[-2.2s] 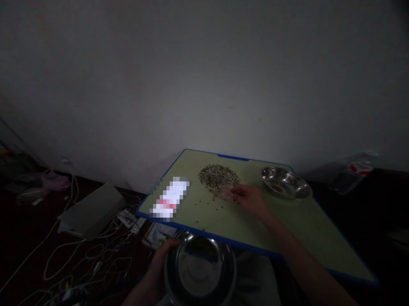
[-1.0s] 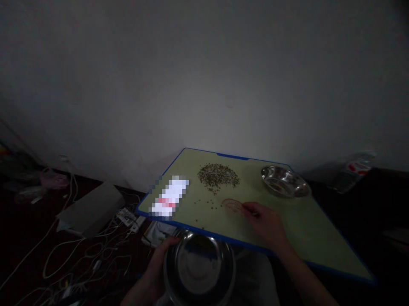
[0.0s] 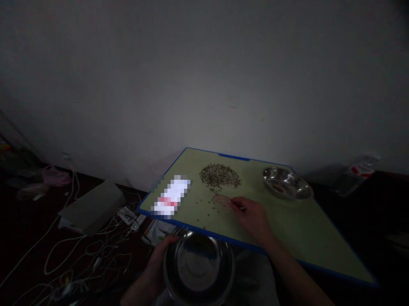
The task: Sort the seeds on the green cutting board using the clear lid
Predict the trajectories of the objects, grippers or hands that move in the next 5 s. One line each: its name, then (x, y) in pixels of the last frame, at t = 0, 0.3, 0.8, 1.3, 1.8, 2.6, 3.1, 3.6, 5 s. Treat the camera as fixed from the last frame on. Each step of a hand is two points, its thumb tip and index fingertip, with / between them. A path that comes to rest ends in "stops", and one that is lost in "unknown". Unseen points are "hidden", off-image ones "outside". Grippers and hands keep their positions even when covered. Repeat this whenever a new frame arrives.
clear semicircular plastic lid: (223, 201) (222, 202) (212, 197) (200, 196) (202, 201) (214, 207) (229, 206) (216, 214) (207, 205)
right hand: (233, 204)/(229, 203) (233, 204)/(229, 204) (220, 198)/(217, 200) (209, 195)/(204, 194) (210, 198)/(205, 198) (224, 204)/(219, 205) (239, 210)/(234, 205) (227, 220)/(219, 215) (217, 205)/(211, 203)

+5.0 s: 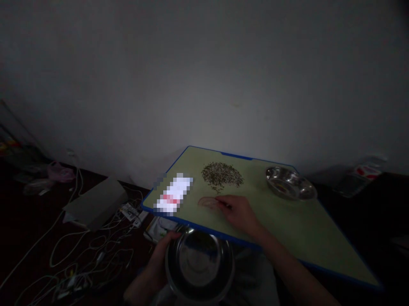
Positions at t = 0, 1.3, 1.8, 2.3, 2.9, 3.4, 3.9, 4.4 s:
clear semicircular plastic lid: (209, 203) (241, 172) (246, 173) (239, 174) (233, 174) (231, 174) (227, 176) (223, 179)
round stainless steel bowl: (200, 263) (203, 265) (203, 265) (204, 266) (205, 267) (216, 270) (210, 268) (212, 270)
left hand: (184, 235)/(189, 239) (182, 226)/(185, 227) (183, 236)/(183, 234) (184, 239)/(183, 239) (185, 234)/(188, 237) (195, 237)/(195, 232) (191, 236)/(194, 236) (192, 242)/(193, 242)
right hand: (219, 204)/(213, 201) (245, 174)/(245, 173) (247, 172)/(250, 175) (243, 176)/(243, 175) (236, 175)/(234, 171) (233, 175)/(232, 173) (231, 178)/(229, 175) (229, 180)/(226, 178)

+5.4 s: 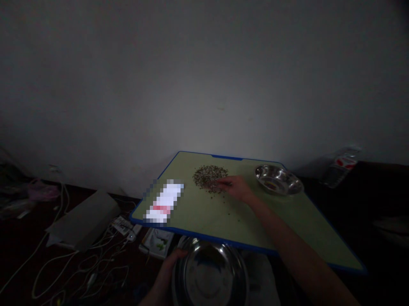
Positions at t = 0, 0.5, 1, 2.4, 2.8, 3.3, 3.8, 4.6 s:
clear semicircular plastic lid: (215, 184) (214, 185) (221, 179) (254, 218) (225, 221) (221, 223) (234, 196) (225, 224)
round stainless steel bowl: (210, 278) (210, 279) (219, 282) (213, 285) (211, 283) (214, 284) (209, 280) (210, 279)
left hand: (189, 252)/(194, 251) (188, 252)/(189, 253) (196, 255)/(199, 257) (193, 252)/(198, 260) (191, 251)/(195, 260) stops
right hand: (219, 186)/(215, 183) (219, 187)/(214, 183) (228, 180)/(225, 177) (265, 218)/(261, 212) (237, 222)/(230, 214) (233, 222)/(227, 215) (243, 195)/(240, 191) (236, 223)/(229, 218)

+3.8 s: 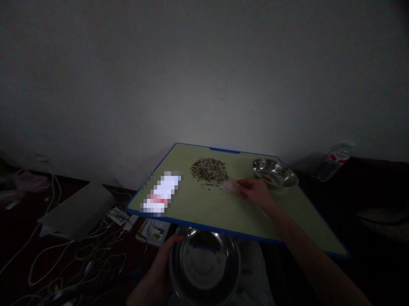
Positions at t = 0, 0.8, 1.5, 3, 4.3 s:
clear semicircular plastic lid: (231, 188) (221, 214) (219, 185) (213, 180) (214, 200)
round stainless steel bowl: (204, 266) (206, 265) (201, 263) (199, 260) (196, 260)
left hand: (186, 237)/(191, 245) (186, 237)/(192, 245) (184, 235)/(188, 243) (181, 234)/(185, 240) (178, 238)/(182, 245)
right hand: (239, 187)/(237, 183) (232, 214)/(225, 209) (229, 186)/(225, 181) (219, 182)/(217, 178) (224, 199)/(219, 195)

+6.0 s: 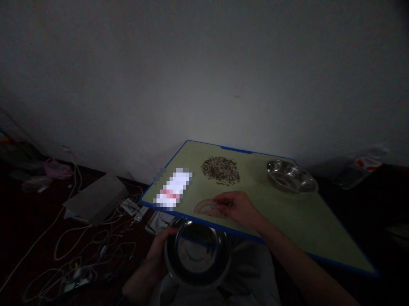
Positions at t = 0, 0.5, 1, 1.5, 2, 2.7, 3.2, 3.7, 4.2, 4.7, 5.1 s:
clear semicircular plastic lid: (207, 208) (225, 173) (221, 175) (221, 175) (219, 179) (219, 180) (257, 220) (238, 216) (210, 197) (213, 203) (227, 190)
round stainless steel bowl: (198, 252) (209, 258) (212, 261) (213, 261) (213, 261) (214, 261) (217, 263) (212, 263) (197, 251) (200, 253) (201, 254)
left hand: (180, 231)/(184, 236) (190, 235)/(195, 242) (194, 235)/(197, 244) (195, 235)/(202, 237) (195, 236)/(199, 241) (197, 236)/(203, 237) (197, 238)/(203, 244) (193, 235)/(198, 243) (182, 230)/(186, 233) stops
right hand: (218, 206)/(213, 204) (233, 175)/(230, 172) (227, 177)/(224, 173) (227, 177)/(224, 174) (226, 180)/(223, 177) (228, 181)/(225, 177) (269, 222)/(265, 217) (250, 220)/(244, 213) (220, 198)/(215, 193) (225, 203)/(219, 198) (237, 192)/(233, 187)

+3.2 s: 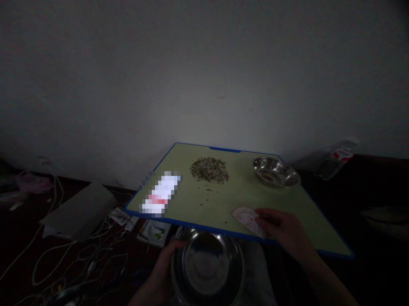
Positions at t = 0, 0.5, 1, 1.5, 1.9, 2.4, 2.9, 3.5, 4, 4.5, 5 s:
clear semicircular plastic lid: (247, 218) (228, 216) (200, 200) (202, 205) (217, 190) (214, 206) (218, 188) (214, 188) (211, 190) (228, 193) (224, 222)
round stainless steel bowl: (208, 267) (204, 267) (188, 257) (190, 258) (192, 260) (194, 262) (195, 262) (196, 262) (197, 263) (201, 266) (201, 266)
left hand: (188, 243)/(194, 249) (184, 241)/(189, 248) (172, 236)/(176, 239) (174, 237)/(176, 240) (174, 237)/(178, 241) (177, 239)/(179, 245) (176, 239)/(181, 245) (178, 239)/(183, 245) (178, 239)/(182, 246) (181, 241)/(186, 250) (181, 240)/(185, 250)
right hand: (258, 219)/(254, 214) (239, 219)/(233, 212) (210, 199)/(205, 195) (214, 204)/(208, 200) (226, 192)/(222, 187) (224, 205)/(218, 201) (228, 190)/(224, 186) (221, 187)/(218, 183) (218, 191)/(216, 187) (233, 193)/(231, 189) (235, 224)/(231, 218)

